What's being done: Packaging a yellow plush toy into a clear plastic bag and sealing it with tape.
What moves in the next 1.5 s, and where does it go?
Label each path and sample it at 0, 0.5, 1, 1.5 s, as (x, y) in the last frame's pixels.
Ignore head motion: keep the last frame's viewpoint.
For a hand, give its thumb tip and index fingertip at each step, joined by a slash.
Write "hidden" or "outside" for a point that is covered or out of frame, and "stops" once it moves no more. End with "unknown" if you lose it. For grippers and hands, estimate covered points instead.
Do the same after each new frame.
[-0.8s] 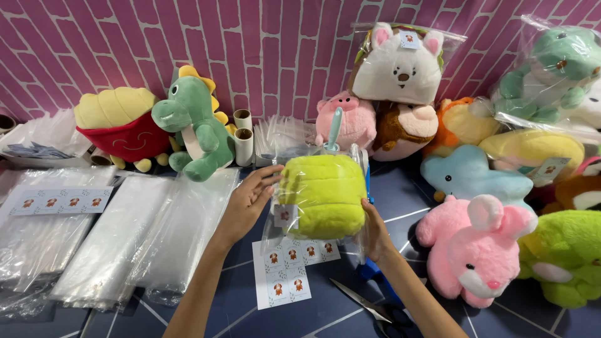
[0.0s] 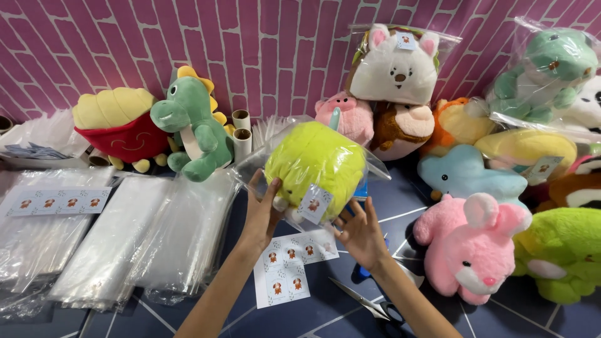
yellow-green plush toy in clear plastic bag: (314, 171) (321, 168) (323, 168) (351, 168)
left hand: (280, 174)/(259, 168) (272, 183)/(284, 179) (266, 180)/(287, 176) (292, 180)/(307, 166)
right hand: (372, 194)/(341, 187) (350, 200)/(344, 187) (367, 187)/(345, 187) (412, 197)/(381, 191)

